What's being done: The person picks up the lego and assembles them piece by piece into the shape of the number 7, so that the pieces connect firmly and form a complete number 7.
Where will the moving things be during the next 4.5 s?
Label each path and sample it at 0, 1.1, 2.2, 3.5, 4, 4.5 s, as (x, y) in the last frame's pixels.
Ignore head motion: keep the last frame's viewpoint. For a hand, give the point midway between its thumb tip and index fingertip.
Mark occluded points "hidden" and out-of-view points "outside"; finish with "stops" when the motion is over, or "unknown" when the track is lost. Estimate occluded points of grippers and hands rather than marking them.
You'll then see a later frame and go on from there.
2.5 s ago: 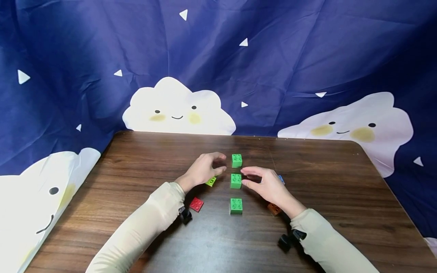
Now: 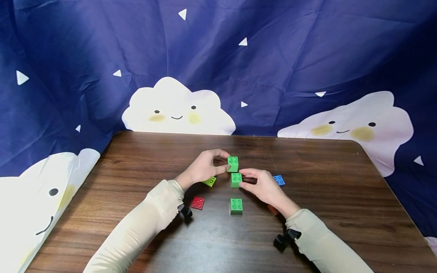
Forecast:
green square lego brick: (233, 164) (236, 172) stops
left hand: (235, 163) (239, 173) stops

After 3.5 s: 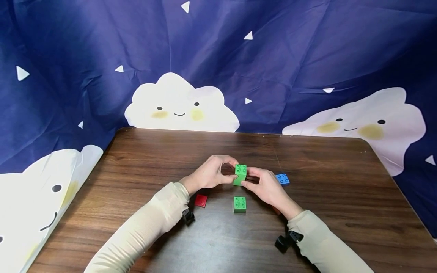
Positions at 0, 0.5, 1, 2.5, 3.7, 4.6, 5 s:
green square lego brick: (240, 205) (240, 205) (240, 205) (240, 205) (240, 204) (244, 193) (245, 189)
right hand: (247, 176) (246, 177) (253, 180) (247, 195) (244, 201) (249, 190) (250, 186)

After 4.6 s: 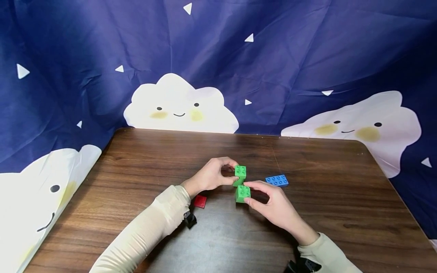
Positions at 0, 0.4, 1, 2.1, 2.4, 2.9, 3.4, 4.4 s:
green square lego brick: (243, 194) (244, 189) (244, 183) (244, 168) stops
right hand: (248, 191) (250, 187) (249, 181) (251, 166) (250, 164) (249, 163) stops

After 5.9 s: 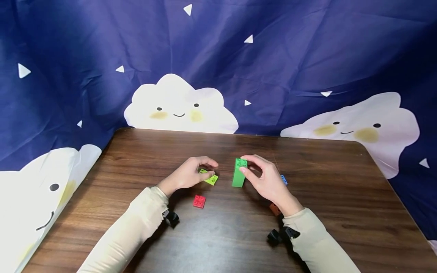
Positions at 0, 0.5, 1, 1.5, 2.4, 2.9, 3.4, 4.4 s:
lime green long lego plate: (210, 177) (210, 177) (208, 176) (207, 177) (207, 169) (211, 164) (218, 161) (233, 161)
left hand: (221, 170) (209, 172) (206, 173) (205, 174) (204, 168) (207, 164) (213, 160) (227, 159)

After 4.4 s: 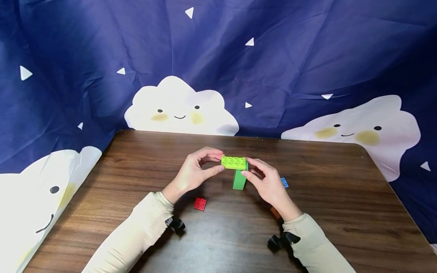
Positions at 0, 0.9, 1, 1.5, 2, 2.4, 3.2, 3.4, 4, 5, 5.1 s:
left hand: (228, 161) (232, 162) (232, 162) (232, 163) (233, 165) (233, 165) (232, 164) (231, 166) (221, 172) (204, 191) (203, 193)

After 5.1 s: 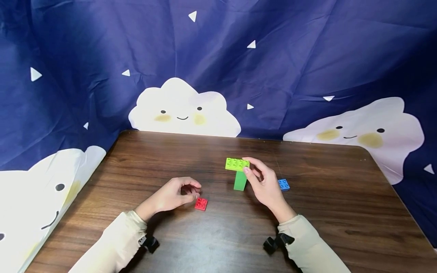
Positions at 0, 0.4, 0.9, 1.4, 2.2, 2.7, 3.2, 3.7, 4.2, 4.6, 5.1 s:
red square lego plate: (201, 204) (201, 204) (201, 204) (202, 204) (200, 197) (201, 193) (203, 186) (204, 177) (206, 173) (210, 169) (214, 165)
left hand: (204, 193) (201, 198) (203, 205) (203, 205) (202, 199) (203, 195) (206, 188) (207, 180) (210, 176) (213, 171) (217, 168)

